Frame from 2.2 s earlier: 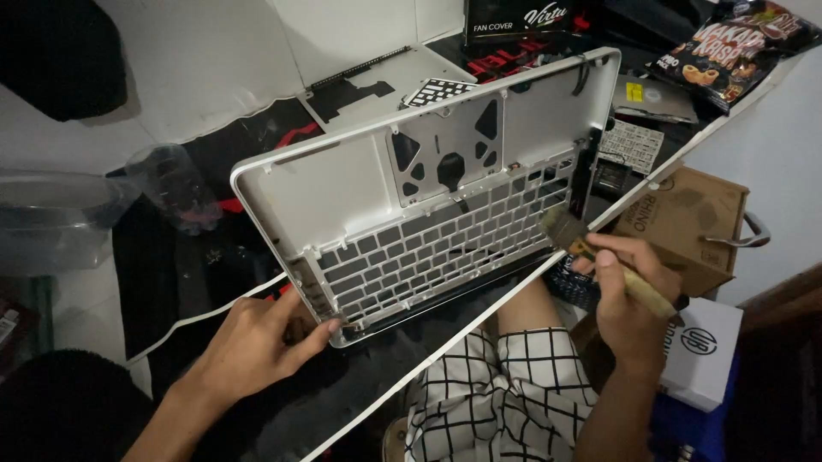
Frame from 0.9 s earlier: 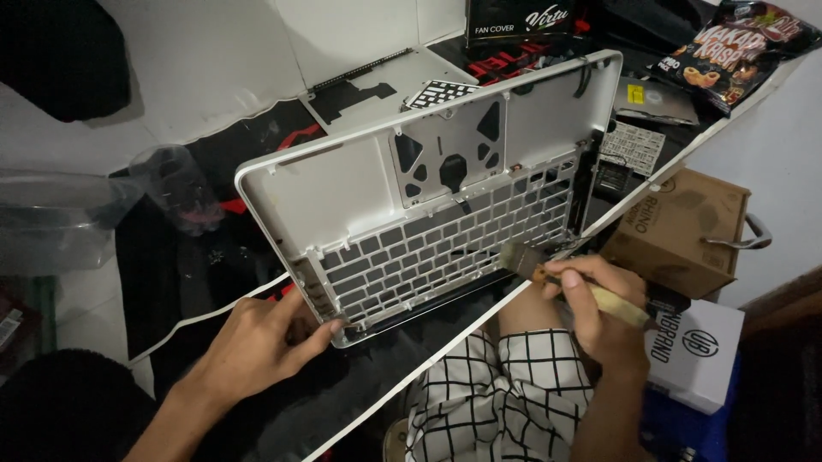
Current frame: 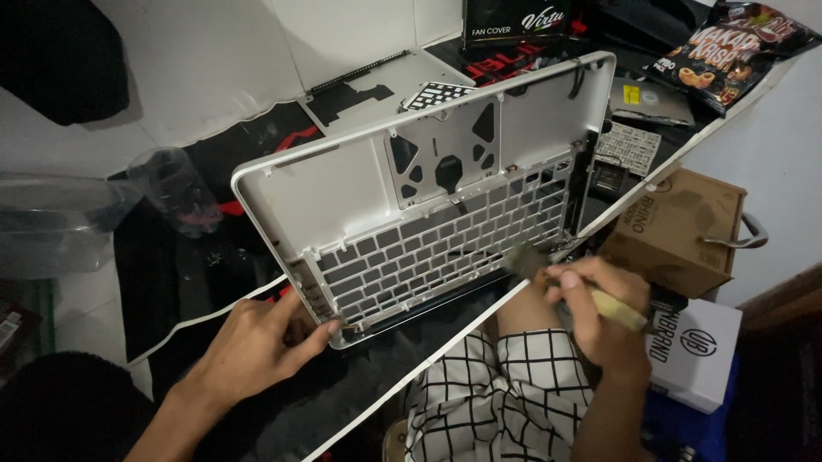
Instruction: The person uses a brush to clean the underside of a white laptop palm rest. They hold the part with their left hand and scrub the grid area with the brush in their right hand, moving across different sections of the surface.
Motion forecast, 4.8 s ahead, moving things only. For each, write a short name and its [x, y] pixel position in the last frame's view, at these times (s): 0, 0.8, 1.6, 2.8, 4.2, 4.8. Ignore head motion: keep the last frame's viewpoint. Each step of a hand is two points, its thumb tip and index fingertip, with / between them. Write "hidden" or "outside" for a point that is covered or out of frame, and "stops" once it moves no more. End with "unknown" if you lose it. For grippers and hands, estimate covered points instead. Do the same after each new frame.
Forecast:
wooden-handled paintbrush: [578, 286] [604, 268] [585, 277] [576, 284] [582, 277] [605, 269]
left hand: [332, 330]/[318, 314] [342, 338]/[305, 348] [341, 337]/[320, 327] [341, 337]/[316, 333] [342, 336]/[322, 329] [342, 336]/[333, 316]
right hand: [566, 273]/[551, 277] [599, 250]/[585, 249] [580, 262]/[563, 261] [565, 270]/[547, 274] [568, 266]/[552, 264] [604, 255]/[586, 257]

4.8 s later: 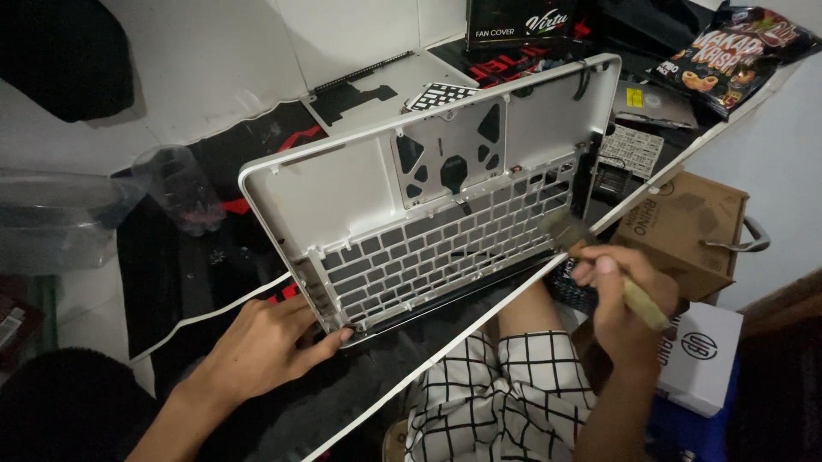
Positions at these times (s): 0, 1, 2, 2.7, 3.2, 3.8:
wooden-handled paintbrush: [608, 271] [582, 278] [523, 310] [567, 294] [513, 318] [599, 279]
right hand: [607, 257]/[589, 259] [578, 267]/[559, 264] [505, 308]/[496, 307] [526, 281]/[533, 271] [481, 329]/[483, 313] [557, 273]/[558, 269]

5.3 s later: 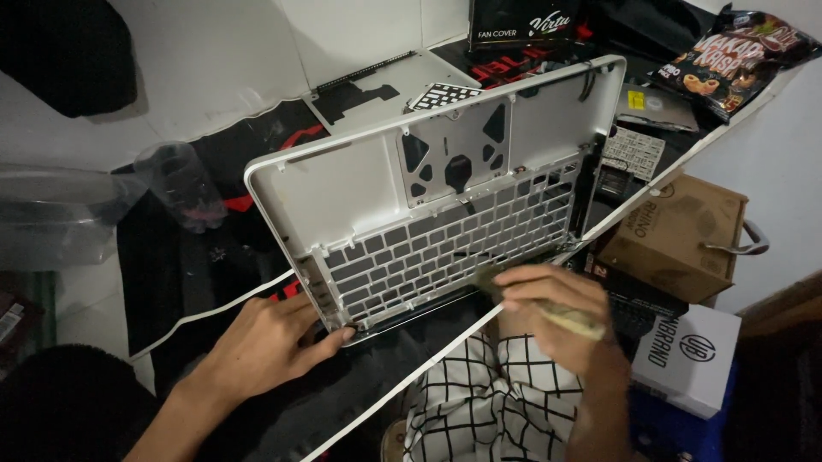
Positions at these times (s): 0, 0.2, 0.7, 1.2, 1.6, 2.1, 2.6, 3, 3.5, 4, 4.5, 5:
wooden-handled paintbrush: [542, 305] [590, 284] [549, 293] [544, 301] [603, 269] [501, 333] [610, 273] [611, 271] [518, 327] [597, 281] [533, 313] [550, 300]
left hand: [346, 335]/[322, 329] [346, 335]/[316, 335] [346, 335]/[326, 324] [345, 335]/[330, 321] [346, 335]/[332, 320] [346, 335]/[328, 324] [346, 335]/[325, 325] [346, 336]/[316, 332] [346, 335]/[335, 317] [344, 334]/[328, 323] [345, 335]/[328, 321] [345, 335]/[307, 338]
right hand: [514, 297]/[506, 298] [549, 278]/[549, 275] [542, 280]/[528, 279] [514, 294]/[508, 296] [572, 254]/[575, 254] [466, 335]/[465, 336] [571, 265]/[574, 263] [573, 253]/[577, 255] [489, 323]/[485, 322] [562, 271]/[562, 271] [507, 302]/[500, 298] [523, 293]/[518, 296]

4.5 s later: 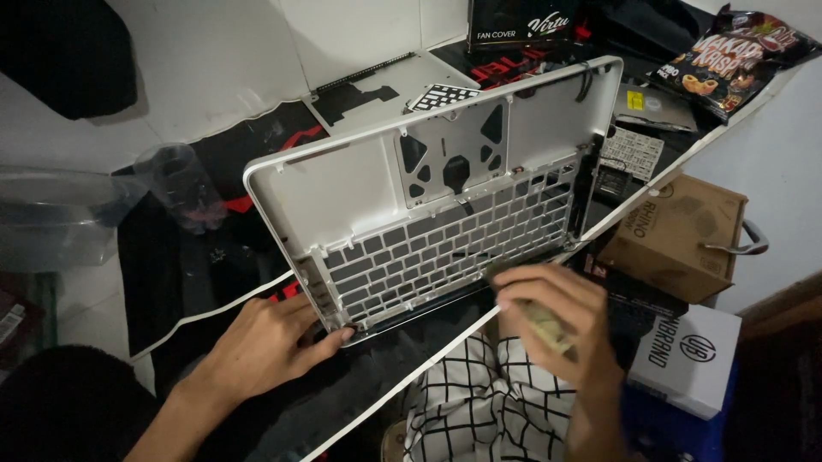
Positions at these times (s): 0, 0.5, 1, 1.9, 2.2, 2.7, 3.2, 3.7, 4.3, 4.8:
wooden-handled paintbrush: [532, 313] [549, 300] [578, 280] [608, 275] [593, 273] [504, 329] [609, 273] [526, 310] [582, 283] [550, 294]
left hand: [345, 335]/[328, 322] [345, 336]/[308, 338] [346, 335]/[337, 315] [345, 336]/[334, 317] [345, 335]/[330, 322] [345, 337]/[321, 330] [345, 337]/[328, 323] [345, 336]/[310, 337] stops
right hand: [506, 302]/[500, 299] [522, 293]/[517, 296] [553, 265]/[552, 263] [566, 264]/[568, 262] [564, 260]/[563, 261] [468, 325]/[467, 328] [573, 259]/[576, 258] [500, 299]/[500, 298] [545, 277]/[545, 277] [535, 280]/[527, 280]

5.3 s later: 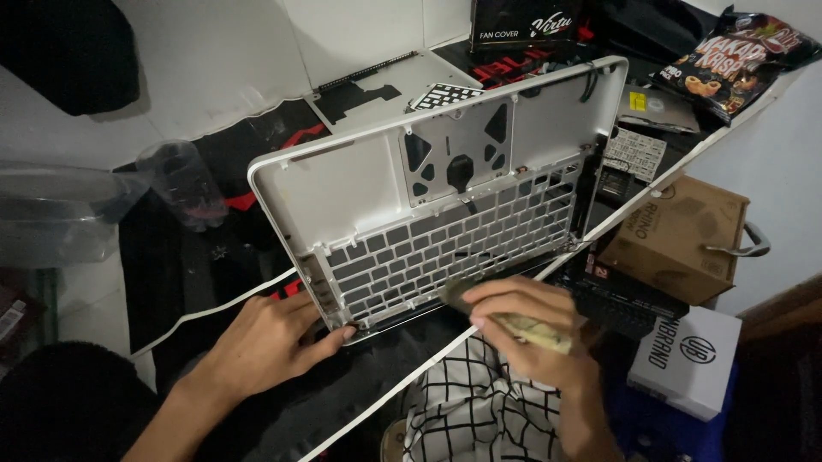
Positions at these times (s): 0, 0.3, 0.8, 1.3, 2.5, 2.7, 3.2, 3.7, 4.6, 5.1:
wooden-handled paintbrush: [506, 321] [562, 294] [448, 357] [452, 364] [522, 307] [504, 321] [468, 339] [576, 284] [496, 327] [506, 317]
left hand: [347, 334]/[331, 318] [347, 335]/[336, 318] [348, 335]/[320, 331] [348, 335]/[316, 333] [348, 333]/[322, 329] [347, 334]/[330, 321] [347, 334]/[337, 316] [347, 333]/[330, 321] stops
right hand: [479, 315]/[475, 315] [526, 286]/[527, 281] [424, 352]/[427, 340] [413, 367]/[414, 356] [493, 300]/[492, 293] [473, 310]/[474, 301] [440, 336]/[439, 331] [541, 280]/[544, 273] [464, 324]/[465, 316] [478, 314]/[474, 307]

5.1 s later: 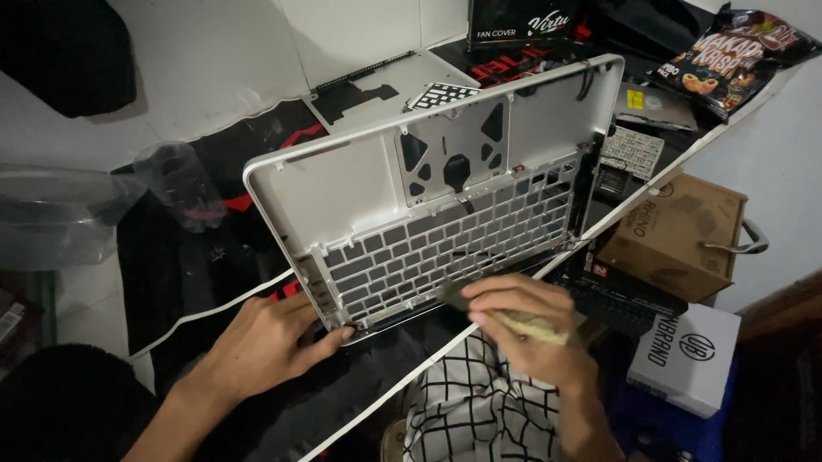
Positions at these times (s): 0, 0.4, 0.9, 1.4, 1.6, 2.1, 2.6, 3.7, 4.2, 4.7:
wooden-handled paintbrush: [503, 317] [597, 276] [571, 280] [495, 325] [512, 314] [611, 271] [479, 339] [436, 356] [554, 263] [474, 308]
left hand: [345, 335]/[326, 323] [345, 334]/[327, 323] [346, 335]/[340, 310] [346, 334]/[324, 326] [346, 334]/[322, 326] [346, 333]/[336, 315] [345, 335]/[334, 318] [345, 334]/[330, 318] [345, 335]/[342, 309] [343, 335]/[329, 319]
right hand: [475, 315]/[471, 308] [561, 267]/[563, 265] [544, 268]/[545, 268] [463, 322]/[461, 321] [486, 308]/[480, 304] [576, 255]/[577, 251] [449, 331]/[448, 332] [409, 358]/[401, 345] [539, 270]/[551, 243] [469, 321]/[456, 303]

